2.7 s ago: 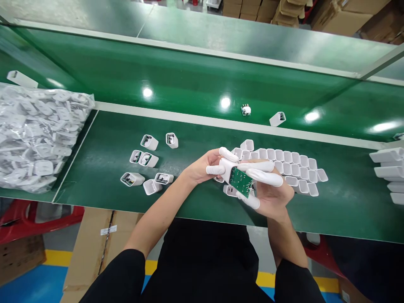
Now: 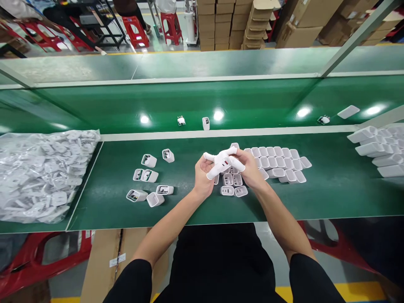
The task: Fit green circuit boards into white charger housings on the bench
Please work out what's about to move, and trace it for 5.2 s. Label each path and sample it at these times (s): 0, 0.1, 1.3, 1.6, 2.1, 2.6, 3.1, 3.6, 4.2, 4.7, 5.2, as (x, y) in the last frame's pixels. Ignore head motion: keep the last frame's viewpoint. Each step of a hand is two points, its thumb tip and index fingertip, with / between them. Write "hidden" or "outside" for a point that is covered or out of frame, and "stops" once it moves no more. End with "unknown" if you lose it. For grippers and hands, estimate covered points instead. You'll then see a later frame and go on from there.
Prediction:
white charger housing: (222, 162) (223, 163) (174, 128) (160, 119) stops
green circuit board: (181, 121) (181, 121) (181, 121) (162, 122) (139, 124) (120, 118) (229, 177) (321, 145) (368, 127) (381, 133) (360, 146)
white charger housing: (348, 111) (348, 111) (348, 111) (348, 111) (348, 111) (348, 111) (348, 111) (348, 111) (348, 111) (332, 95) (298, 111)
green circuit board: (324, 120) (324, 120) (324, 120) (324, 120) (324, 120) (324, 120) (324, 120) (324, 120) hidden hidden (250, 119)
left hand: (223, 166)/(214, 162) (225, 169)/(214, 163) (208, 122)/(203, 116) (170, 107)/(164, 105) (146, 124)/(139, 122) (137, 122)/(125, 113) (210, 169)/(214, 157) (240, 118)/(238, 112) (262, 121)/(260, 111) (257, 116)/(253, 108) (236, 125)/(234, 118)
right hand: (225, 158)/(222, 158) (224, 160)/(222, 160) (241, 145)/(235, 146) (242, 144)/(236, 146) (237, 146)/(233, 147) (236, 148)/(232, 148) (218, 169)/(218, 156) (246, 143)/(249, 134) (257, 142)/(267, 132) (256, 145)/(270, 134) (255, 146)/(262, 137)

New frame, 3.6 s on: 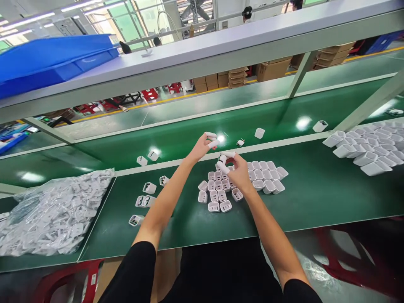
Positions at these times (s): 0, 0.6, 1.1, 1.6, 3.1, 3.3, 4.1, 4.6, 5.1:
green circuit board: (222, 159) (246, 146) (249, 148) (235, 157) (176, 258) (176, 260) (179, 258) (177, 259) (175, 248)
white charger housing: (259, 133) (259, 133) (248, 126) (223, 140) (160, 261) (162, 260) (169, 258) (169, 259) (170, 250)
green circuit board: (241, 142) hidden hidden (222, 143) (191, 171) stops
left hand: (217, 143)/(216, 139) (243, 142)/(240, 134) (237, 138)/(233, 132) (220, 148)/(218, 143) (186, 242)/(179, 244) (183, 241)/(179, 245) (187, 239)/(183, 247) (187, 241)/(182, 248) (196, 245)/(187, 235)
right hand: (218, 162)/(221, 155) (226, 161)/(230, 152) (224, 163)/(230, 153) (224, 164)/(227, 156) (180, 268)/(177, 246) (180, 269)/(176, 249) (184, 268)/(178, 248) (183, 267)/(174, 250) (193, 259)/(178, 246)

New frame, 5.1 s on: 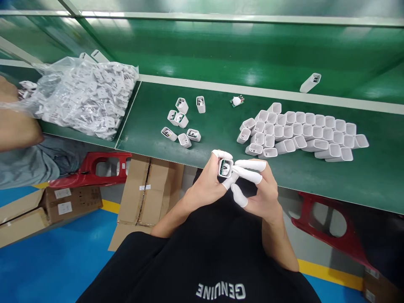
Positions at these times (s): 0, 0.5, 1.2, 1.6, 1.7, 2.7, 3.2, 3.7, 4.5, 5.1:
white charger housing: (225, 167) (227, 169) (228, 166) (227, 167) (227, 167) (205, 61) (154, 40) (80, 11) stops
green circuit board: (237, 101) (237, 101) (237, 101) (237, 101) (237, 101) (237, 101) (237, 101) (232, 100) (221, 98) (227, 153)
left hand: (238, 174)/(230, 162) (233, 180)/(233, 159) (231, 174)/(223, 167) (232, 174)/(221, 168) (233, 174)/(221, 168) (208, 88)/(200, 76) unknown
right hand: (234, 182)/(234, 167) (231, 181)/(231, 168) (233, 161)/(224, 159) (227, 161)/(225, 163) (226, 160)/(224, 163) (219, 156)/(213, 149) (216, 154)/(212, 150) (218, 154)/(215, 150) (218, 157)/(214, 156) (228, 161)/(231, 142)

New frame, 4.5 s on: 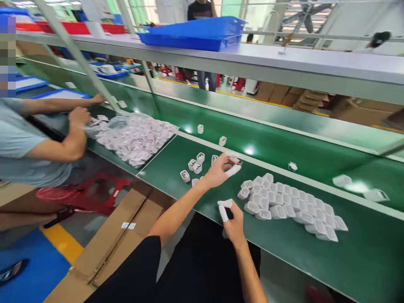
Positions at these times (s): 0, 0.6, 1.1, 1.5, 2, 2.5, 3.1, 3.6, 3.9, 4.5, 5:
green circuit board: (232, 162) (232, 203) (240, 223) (252, 220) (268, 229) (297, 227) (291, 223) (294, 222) (294, 221) (289, 228) (260, 230)
green circuit board: (293, 166) (293, 166) (293, 166) (293, 166) (293, 166) (269, 154) (253, 146) (252, 152) (252, 156) (250, 165) (250, 165)
white charger housing: (343, 180) (343, 180) (343, 180) (343, 180) (343, 180) (343, 180) (343, 180) (343, 180) (314, 149) (260, 202) (238, 220)
left hand: (240, 167)/(239, 160) (238, 192)/(233, 195) (256, 211)/(244, 215) (257, 226)/(250, 220) (272, 224)/(264, 221) (263, 155)/(254, 145) (254, 153)/(255, 147) (267, 161)/(266, 153) (275, 151)/(270, 149) (248, 201)/(258, 199) (235, 212)/(245, 211)
right hand: (222, 206)/(219, 204) (231, 211)/(236, 195) (243, 225)/(241, 217) (250, 223)/(258, 225) (277, 229)/(269, 217) (289, 226)/(299, 223) (288, 225)/(294, 221) (289, 224)/(295, 219) (290, 223)/(296, 218) (292, 237)/(297, 221) (259, 247)/(271, 223)

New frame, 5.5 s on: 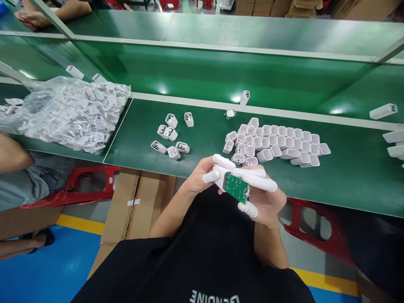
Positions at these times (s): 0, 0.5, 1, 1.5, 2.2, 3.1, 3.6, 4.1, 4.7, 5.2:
green circuit board: (237, 188) (234, 188) (233, 188) (227, 163) (223, 180) hidden hidden hidden hidden hidden
white charger housing: (223, 178) (222, 177) (221, 178) (220, 167) (221, 190) (222, 181) (225, 172) (229, 173) (228, 170) (227, 167)
left hand: (217, 173)/(231, 168) (217, 173)/(231, 168) (218, 174)/(231, 168) (219, 163)/(220, 161) (217, 203)/(220, 177) (220, 200)/(216, 171) (226, 178)/(220, 165) (229, 178)/(220, 167) (222, 180)/(217, 167) (219, 172)/(217, 163)
right hand: (236, 204)/(247, 178) (234, 203)/(244, 180) (230, 201)/(240, 179) (219, 187)/(240, 165) (225, 192)/(234, 179) (223, 195)/(226, 171) (228, 171)/(225, 163) (227, 167)/(223, 163) (223, 164)/(219, 166) (220, 160)/(217, 161)

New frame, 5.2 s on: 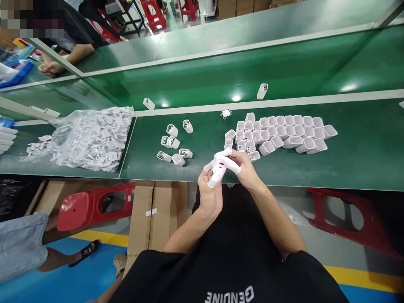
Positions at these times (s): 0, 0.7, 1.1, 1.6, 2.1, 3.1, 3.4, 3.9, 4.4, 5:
white charger housing: (220, 164) (227, 173) (225, 166) (184, 87) (180, 90) (163, 91) (154, 89) (179, 116) (209, 137) (210, 138)
left hand: (218, 171)/(218, 163) (217, 171)/(220, 170) (213, 160)/(210, 162) (191, 86)/(188, 84) (185, 93)/(183, 89) (165, 79)/(162, 80) (143, 87)/(147, 84) (167, 115)/(175, 116) (205, 146)/(214, 141) (210, 142)/(214, 143)
right hand: (218, 159)/(217, 161) (228, 173)/(221, 164) (245, 178)/(227, 157) (215, 182)/(212, 173) (214, 182)/(212, 173) (211, 180)/(212, 172) (213, 180)/(212, 172) (213, 179)/(213, 172) (211, 180)/(213, 173) (210, 182)/(213, 174)

